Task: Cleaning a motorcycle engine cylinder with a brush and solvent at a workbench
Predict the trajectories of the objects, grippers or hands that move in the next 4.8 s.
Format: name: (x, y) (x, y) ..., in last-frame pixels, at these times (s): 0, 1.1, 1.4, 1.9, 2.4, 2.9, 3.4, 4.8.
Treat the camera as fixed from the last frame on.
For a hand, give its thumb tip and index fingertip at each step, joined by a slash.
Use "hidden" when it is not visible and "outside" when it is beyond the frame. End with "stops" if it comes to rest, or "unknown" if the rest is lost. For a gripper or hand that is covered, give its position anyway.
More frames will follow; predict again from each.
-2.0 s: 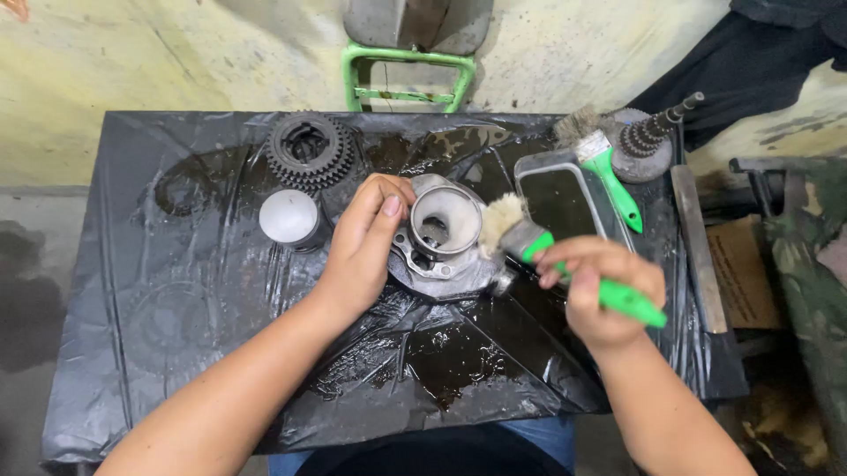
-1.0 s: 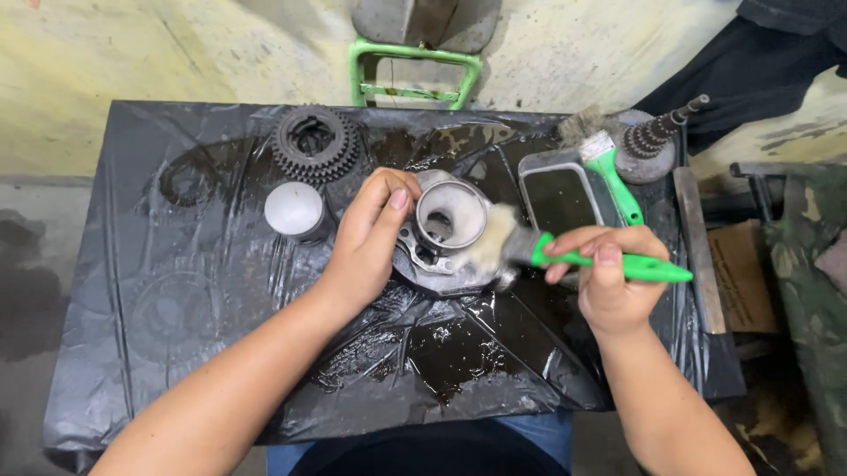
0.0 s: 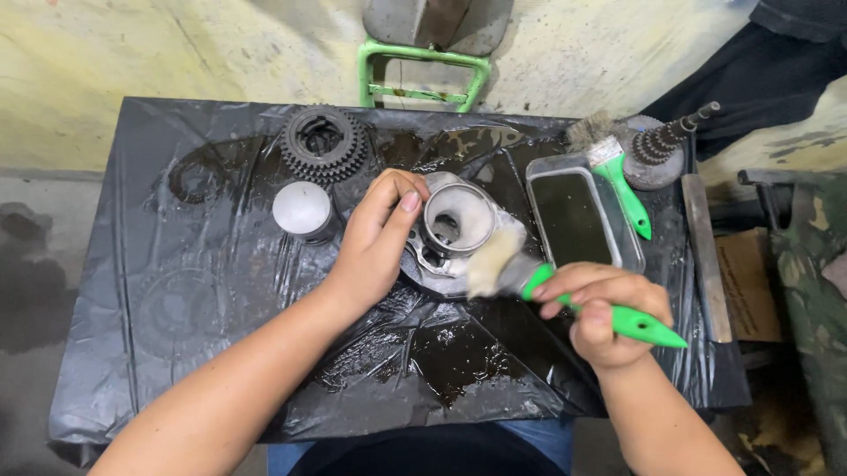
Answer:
green-handled brush with pale bristles: (569, 294) (587, 256) (583, 266) (586, 261) (587, 272) (591, 271) (588, 268) (559, 295)
right hand: (589, 302)/(576, 306) (615, 259)/(599, 267) (624, 252)/(603, 266) (618, 257)/(598, 267) (625, 260)/(600, 276) (633, 258)/(600, 275) (607, 270)/(587, 292) (587, 299)/(555, 310)

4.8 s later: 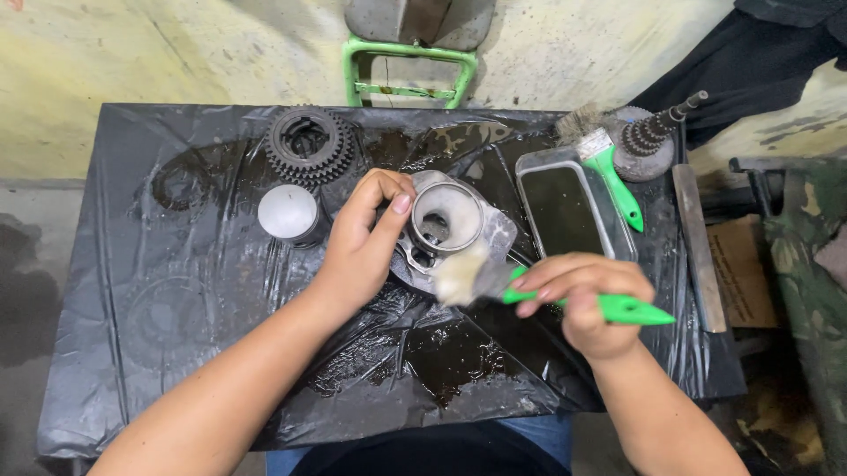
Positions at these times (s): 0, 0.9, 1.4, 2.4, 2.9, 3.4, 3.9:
green-handled brush with pale bristles: (549, 292) (563, 278) (583, 272) (600, 276) (588, 291) (575, 302) (598, 272)
right hand: (576, 296)/(545, 307) (599, 268)/(565, 291) (620, 253)/(585, 281) (631, 263)/(596, 280) (630, 283)/(588, 305) (614, 291)/(579, 318) (637, 246)/(603, 272)

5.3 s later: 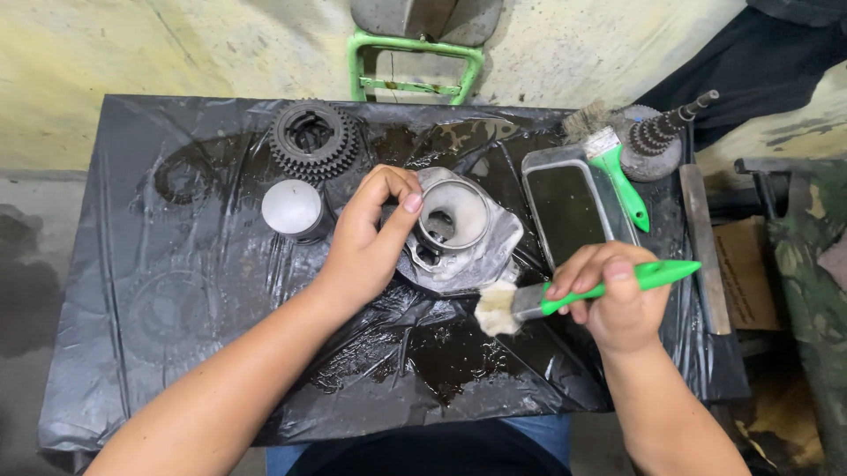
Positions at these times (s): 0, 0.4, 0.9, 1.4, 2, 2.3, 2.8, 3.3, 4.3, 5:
green-handled brush with pale bristles: (582, 290) (610, 265) (639, 259) (606, 246) (600, 236) (583, 267) (568, 284) (576, 276) (578, 281) (559, 297)
aluminium engine cylinder: (453, 233) (453, 234) (456, 232) (460, 236) (460, 230) (456, 221) (453, 218) stops
left hand: (417, 197)/(408, 215) (417, 195)/(408, 212) (446, 228)/(438, 179) (485, 265)/(494, 183) (501, 243)/(466, 199) (507, 197)/(457, 182) (500, 239)/(477, 197) (500, 211)/(485, 195) (466, 232)/(470, 179) (463, 237)/(469, 186)
right hand: (616, 259)/(580, 293) (645, 230)/(608, 264) (667, 234)/(629, 258) (636, 248)/(589, 236) (598, 222)/(582, 219) (574, 247)/(566, 254) (567, 264)/(556, 279) (573, 250)/(549, 257) (573, 262)/(543, 253) (537, 297)/(515, 276)

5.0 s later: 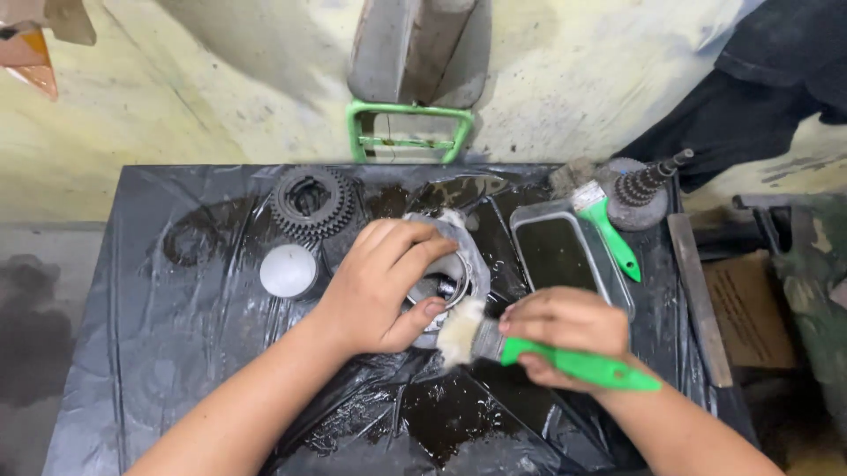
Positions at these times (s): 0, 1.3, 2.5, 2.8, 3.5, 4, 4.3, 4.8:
green-handled brush with pale bristles: (543, 356) (565, 334) (558, 325) (529, 377) (559, 326) (555, 344) (570, 301) (571, 309)
left hand: (442, 304)/(450, 248) (432, 295)/(448, 245) (439, 295)/(450, 244) (428, 306)/(451, 243) stops
right hand: (520, 357)/(501, 333) (540, 330)/(527, 303) (532, 309)/(516, 296) (498, 371)/(479, 353) (535, 300)/(524, 296) (527, 323)/(513, 315) (542, 286)/(524, 289) (547, 284)/(529, 286)

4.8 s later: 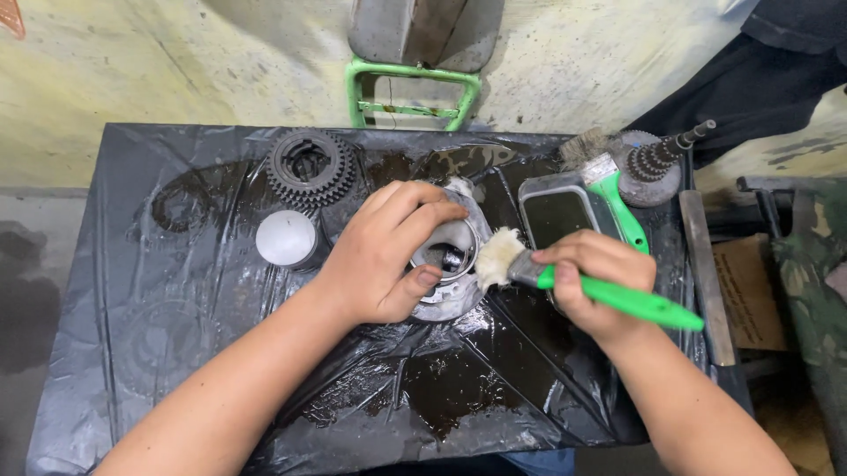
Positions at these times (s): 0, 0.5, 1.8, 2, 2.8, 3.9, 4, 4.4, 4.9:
green-handled brush with pale bristles: (582, 287) (567, 317) (572, 321) (556, 319) (587, 281) (557, 307) (568, 277) (564, 279) (552, 261)
right hand: (559, 261)/(538, 263) (547, 286)/(529, 285) (549, 295)/(524, 291) (534, 321)/(507, 302) (570, 267)/(549, 248) (534, 312)/(507, 284) (540, 265)/(522, 246) (538, 269)/(523, 247) (527, 256)/(534, 219)

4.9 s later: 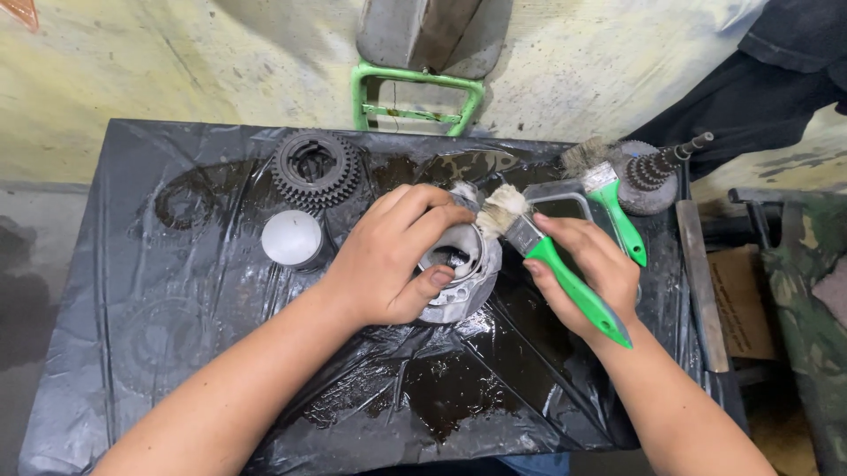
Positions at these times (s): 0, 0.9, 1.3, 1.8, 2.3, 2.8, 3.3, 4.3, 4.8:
green-handled brush with pale bristles: (556, 266) (576, 323) (594, 266) (538, 287) (591, 257) (559, 254) (566, 277) (575, 263) (569, 254)
left hand: (446, 274)/(469, 218) (446, 276)/(469, 217) (447, 274)/(468, 214) (430, 268)/(448, 177) (431, 266)/(451, 180) stops
right hand: (532, 260)/(539, 224) (548, 307)/(527, 286) (584, 261)/(583, 232) (570, 319)/(529, 266) (616, 262)/(590, 228) (565, 278)/(565, 260) (611, 289)/(571, 297) (610, 269)/(588, 263) (616, 274)/(583, 247)

